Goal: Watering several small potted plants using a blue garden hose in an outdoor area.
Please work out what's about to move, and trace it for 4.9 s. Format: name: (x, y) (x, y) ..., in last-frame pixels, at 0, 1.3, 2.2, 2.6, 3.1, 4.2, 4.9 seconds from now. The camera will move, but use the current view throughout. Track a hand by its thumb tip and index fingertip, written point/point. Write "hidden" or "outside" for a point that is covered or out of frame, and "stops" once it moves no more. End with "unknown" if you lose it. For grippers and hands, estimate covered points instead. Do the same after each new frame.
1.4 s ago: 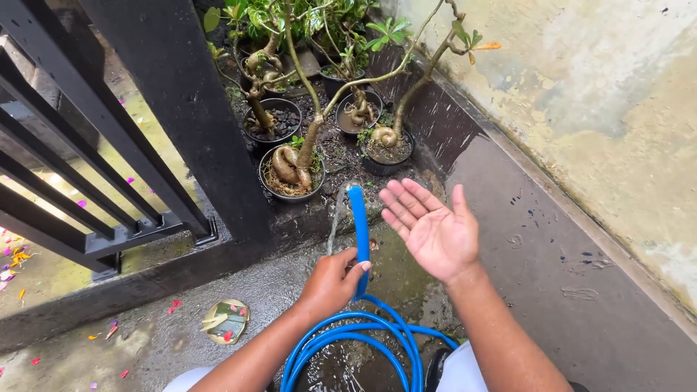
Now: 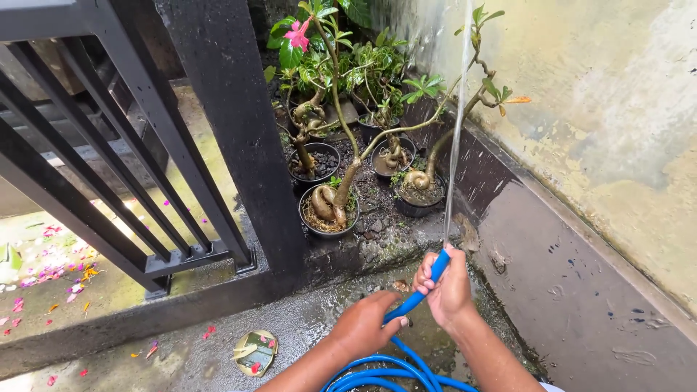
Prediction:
blue garden hose: (423, 292) (441, 289) (439, 291) (438, 291) (441, 289) (418, 297) (414, 305)
left hand: (404, 319)/(400, 300) (403, 313)/(403, 297) (401, 312)/(403, 299) (400, 317)/(401, 304) (402, 323)/(404, 309) (445, 351)/(409, 267) (438, 359)/(405, 276)
right hand: (446, 246)/(430, 275) (475, 247)/(453, 265) (463, 245)/(448, 265) (458, 249)/(442, 269) (464, 250)/(447, 270) (426, 271)/(412, 292) (419, 283)/(407, 299)

